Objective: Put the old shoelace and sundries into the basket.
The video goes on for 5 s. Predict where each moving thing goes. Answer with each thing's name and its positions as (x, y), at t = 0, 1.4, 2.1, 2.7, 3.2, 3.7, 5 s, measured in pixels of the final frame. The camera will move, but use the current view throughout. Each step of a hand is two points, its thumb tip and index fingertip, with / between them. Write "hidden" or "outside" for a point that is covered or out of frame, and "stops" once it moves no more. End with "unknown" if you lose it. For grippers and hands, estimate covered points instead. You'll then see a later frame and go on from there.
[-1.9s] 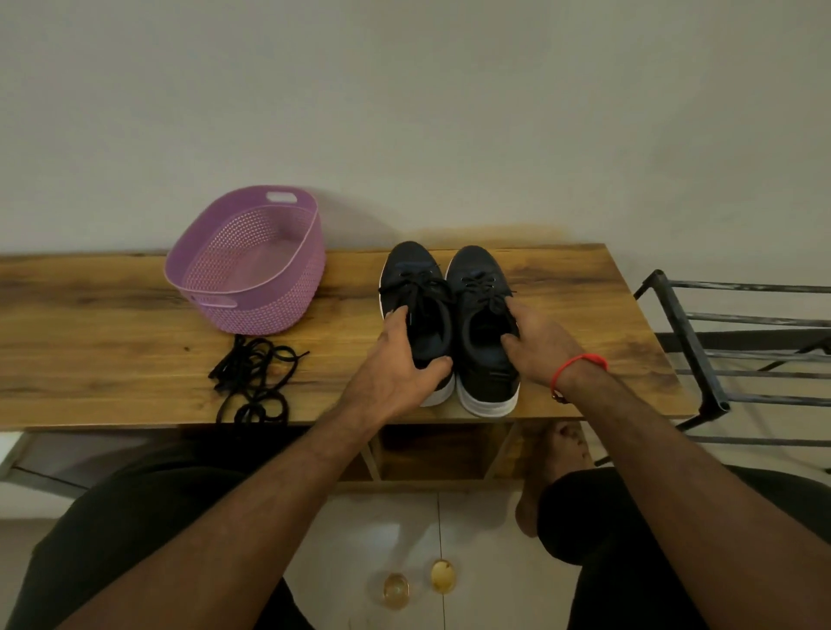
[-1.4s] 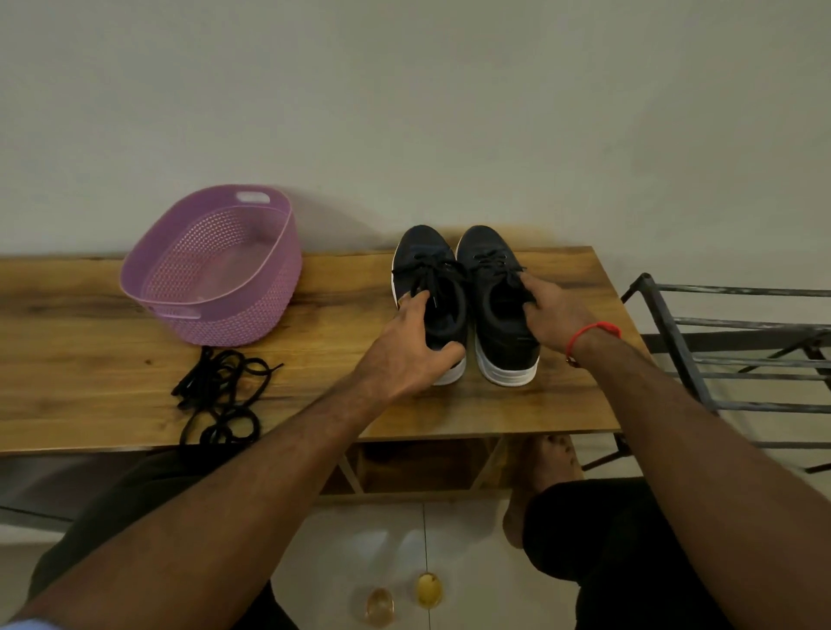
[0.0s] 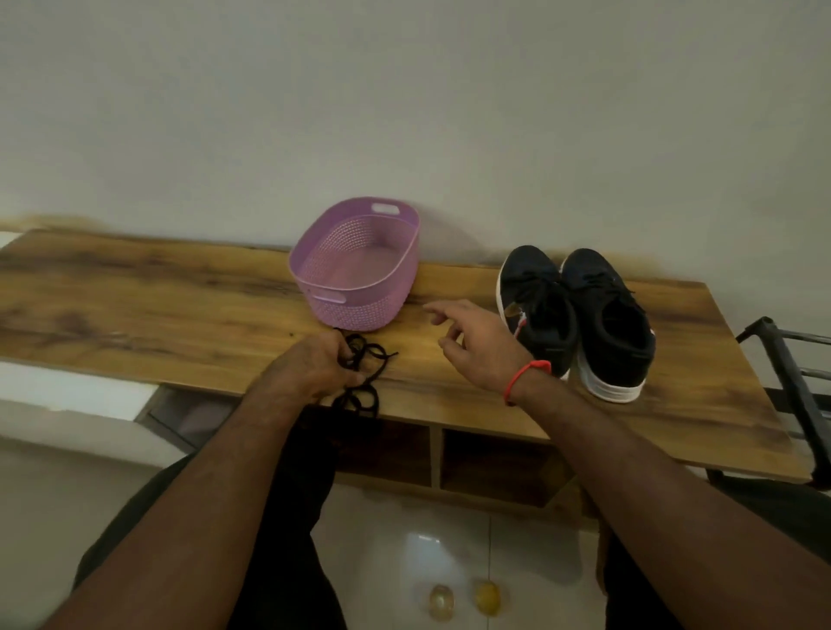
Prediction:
loose black shoelace bundle: (356, 373) (378, 252) (367, 242) (371, 259) stops
small clear round container: (441, 601) (441, 601) (441, 601) (441, 601) (441, 601) (441, 601) (452, 557)
left hand: (363, 379)/(349, 358) (360, 238)/(361, 218) (372, 293)/(364, 272) (370, 286)/(359, 255) (434, 383)/(414, 367) (451, 535)/(434, 511) (458, 581)/(457, 537)
right hand: (445, 338)/(423, 303) (369, 248)/(359, 221) (371, 238)/(357, 220) (403, 238)/(383, 221) (454, 390)/(443, 380) (504, 494)/(495, 495) (498, 574)/(478, 548)

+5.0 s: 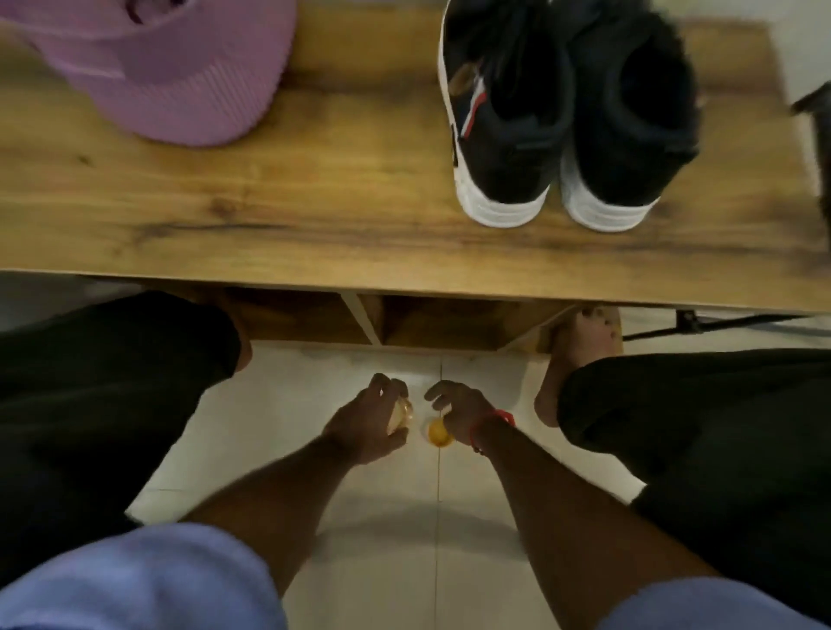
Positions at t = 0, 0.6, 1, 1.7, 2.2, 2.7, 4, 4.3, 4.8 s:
small clear round container: (399, 416) (223, 282) outside hidden hidden hidden hidden hidden hidden
small yellow round container: (439, 433) (439, 433) (439, 433) (439, 433) (439, 433) (439, 433) (384, 386) (292, 382) outside
left hand: (406, 435)/(404, 395) (254, 328)/(272, 229) outside (155, 62)/(162, 52) (175, 8)/outside (387, 405)/(371, 370) (378, 344)/(386, 359) (150, 121)/(194, 124) outside
right hand: (448, 428)/(427, 404) (343, 317)/(319, 282) (324, 200)/(292, 166) (316, 167)/(277, 125) (346, 177)/(317, 144) (437, 376)/(428, 378) (359, 395)/(359, 369) (282, 402)/(266, 371) outside

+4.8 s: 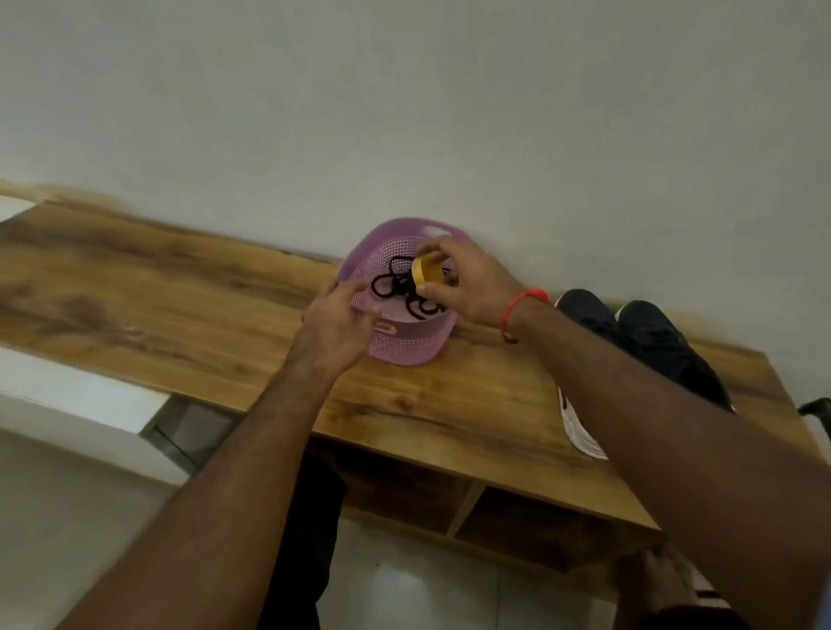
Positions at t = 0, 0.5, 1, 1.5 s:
small yellow round container: (428, 270) (410, 313) (419, 318) (419, 318)
left hand: (379, 303)/(363, 280) (387, 308)/(370, 302) (389, 313)/(371, 302) (423, 328)/(418, 320)
right hand: (418, 288)/(416, 253) (407, 314)/(402, 297) (401, 282)/(393, 275) (438, 308)/(438, 323)

